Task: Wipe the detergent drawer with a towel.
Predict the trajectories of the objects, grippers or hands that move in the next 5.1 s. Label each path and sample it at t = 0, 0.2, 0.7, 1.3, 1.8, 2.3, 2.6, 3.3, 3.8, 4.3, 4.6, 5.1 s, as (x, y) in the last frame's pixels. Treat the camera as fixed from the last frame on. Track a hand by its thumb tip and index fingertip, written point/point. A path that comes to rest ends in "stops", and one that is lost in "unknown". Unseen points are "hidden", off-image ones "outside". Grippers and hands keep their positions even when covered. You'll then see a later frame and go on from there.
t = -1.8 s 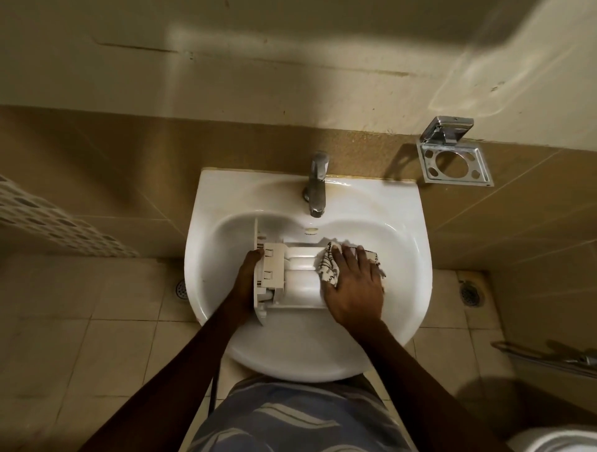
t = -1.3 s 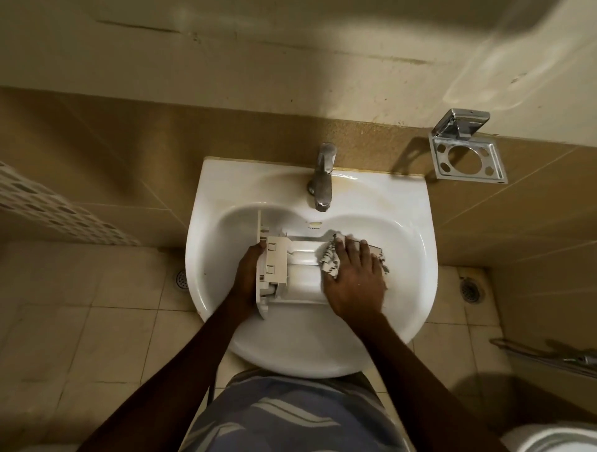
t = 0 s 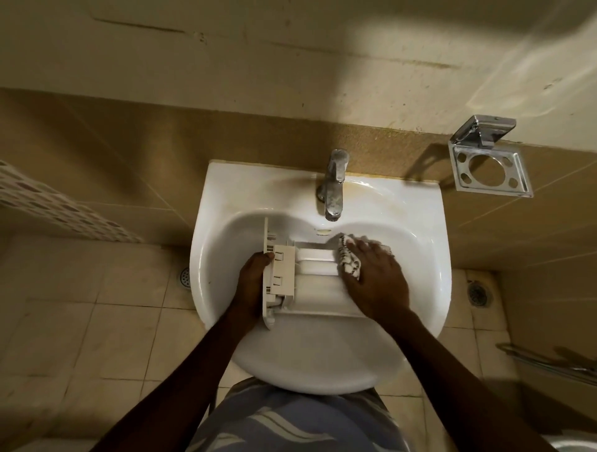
white plastic detergent drawer: (322, 281) (321, 282) (319, 282) (323, 284) (333, 283) (334, 284) (332, 284) (325, 284) (325, 283) (319, 281) (323, 276) (329, 278)
black-and-white checked towel: (358, 254) (316, 244) (331, 242) (318, 244) (288, 267) (288, 269) (283, 264) (317, 274) (320, 274) (307, 237) (361, 241) (370, 239)
left hand: (273, 256)/(283, 259) (274, 249)/(281, 255) (276, 250)/(278, 257) (273, 251)/(279, 256) (259, 249)/(280, 253) (266, 249)/(280, 251) (264, 253)/(281, 252) (259, 239)/(289, 253) (277, 241)/(283, 256) (277, 253)/(279, 239) (272, 256)/(268, 231) (279, 254)/(271, 227)
right hand: (346, 268)/(353, 247) (307, 243)/(311, 241) (321, 237)/(330, 243) (297, 258)/(300, 241) (276, 288)/(277, 247) (274, 296)/(277, 252) (272, 274)/(278, 236) (300, 302)/(307, 260) (305, 302)/(311, 262) (301, 239)/(302, 247) (354, 240)/(361, 251) (363, 236)/(369, 246)

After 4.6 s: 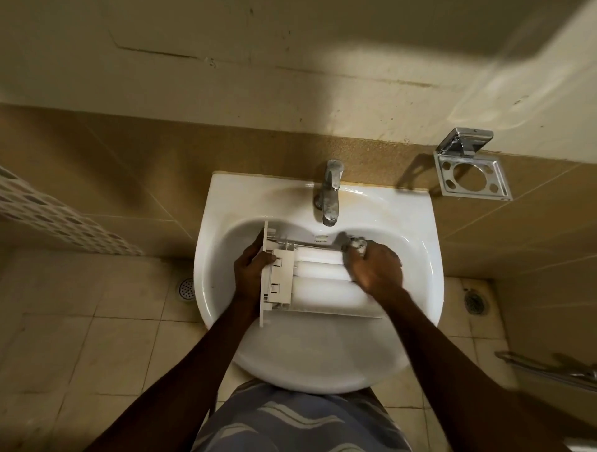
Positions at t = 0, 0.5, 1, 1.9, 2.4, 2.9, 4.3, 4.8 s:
white plastic detergent drawer: (322, 280) (327, 280) (322, 281) (316, 285) (334, 282) (331, 280) stops
black-and-white checked towel: (357, 245) (365, 243) (357, 247) (347, 270) (313, 294) (314, 262) (323, 279) (329, 276)
left hand: (273, 260)/(269, 237) (280, 257)/(272, 233) (263, 235)/(280, 238) (282, 250)/(285, 251) (281, 245)/(285, 245) (278, 241)/(284, 245) stops
right hand: (350, 245)/(357, 255) (359, 240)/(364, 250) (336, 247)/(345, 253) (346, 248)/(337, 252) (300, 314)/(288, 292) (308, 266)/(311, 266) (313, 274)/(313, 293) (326, 269)/(321, 274)

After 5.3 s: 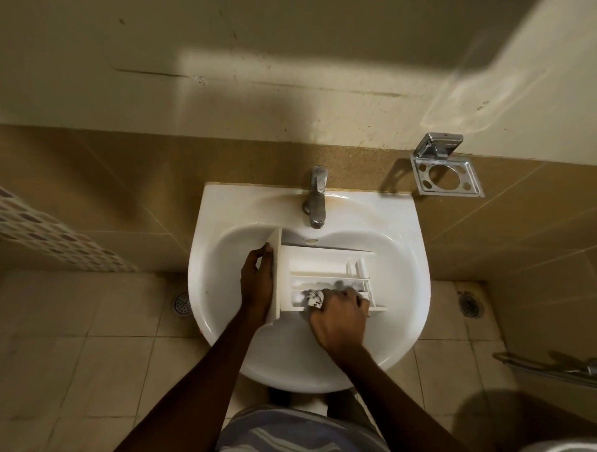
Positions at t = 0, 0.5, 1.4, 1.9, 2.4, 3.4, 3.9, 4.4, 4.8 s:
black-and-white checked towel: (316, 298) (307, 299) (308, 265) (328, 252) (310, 293) (309, 266) (413, 224) (446, 161) (444, 166)
right hand: (311, 305)/(320, 305) (308, 295)/(303, 301) (299, 268)/(302, 277) (328, 240)/(319, 249) (308, 316)/(296, 300) (298, 274)/(293, 260) (422, 213)/(412, 206) (397, 182)/(423, 148) (413, 193)/(415, 186)

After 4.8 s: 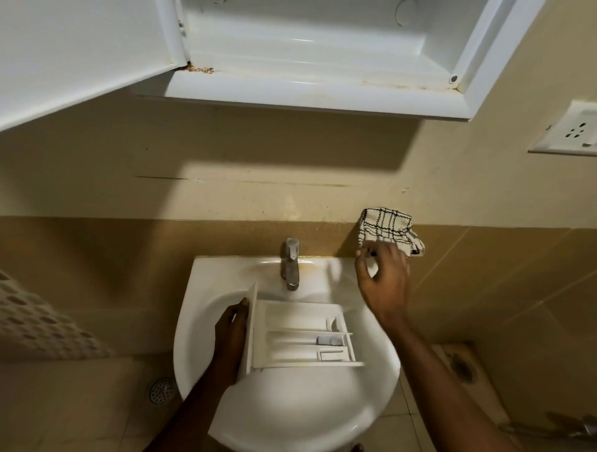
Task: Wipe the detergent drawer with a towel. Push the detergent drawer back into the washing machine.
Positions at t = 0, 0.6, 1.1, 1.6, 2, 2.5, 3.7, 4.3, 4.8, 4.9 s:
white plastic detergent drawer: (298, 334) (275, 347) outside outside hidden hidden hidden hidden hidden hidden
left hand: (247, 303)/(254, 303) (209, 326)/(218, 325) outside unknown
right hand: (362, 255)/(365, 249) (330, 332)/(328, 326) (262, 408)/(255, 390) outside unknown

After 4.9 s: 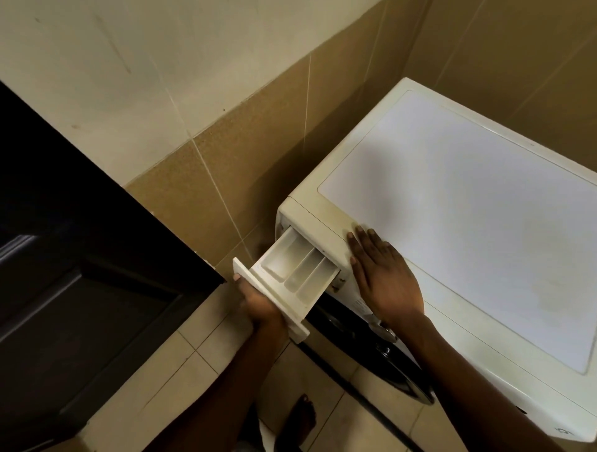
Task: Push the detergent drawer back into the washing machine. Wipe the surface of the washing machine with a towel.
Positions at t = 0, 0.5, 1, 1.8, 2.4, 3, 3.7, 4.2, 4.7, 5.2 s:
white plastic detergent drawer: (289, 275) (298, 251) (292, 273) (301, 248) (311, 254) stops
left hand: (240, 274)/(263, 274) (281, 231)/(291, 233) (246, 270)/(268, 268) (281, 226)/(302, 234) (315, 220)/(303, 245) (477, 339)/(494, 266) unknown
right hand: (354, 259)/(353, 231) (357, 256)/(355, 231) (357, 257)/(355, 232) (357, 258)/(357, 231) (361, 262)/(373, 239) (527, 409)/outside unknown

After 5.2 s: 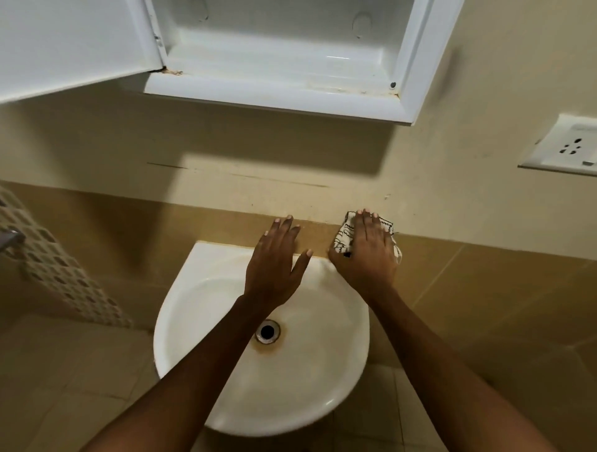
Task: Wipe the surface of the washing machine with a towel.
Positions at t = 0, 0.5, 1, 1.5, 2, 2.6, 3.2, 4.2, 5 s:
black-and-white checked towel: (367, 233) (362, 225) (300, 268) (184, 351) outside hidden hidden hidden hidden
left hand: (308, 250)/(296, 227) (300, 251)/(289, 231) (239, 278)/(236, 254) (94, 411)/(107, 355) outside unknown
right hand: (333, 248)/(360, 215) (341, 222)/(347, 218) (301, 258)/(298, 252) (218, 394)/(174, 334) outside unknown

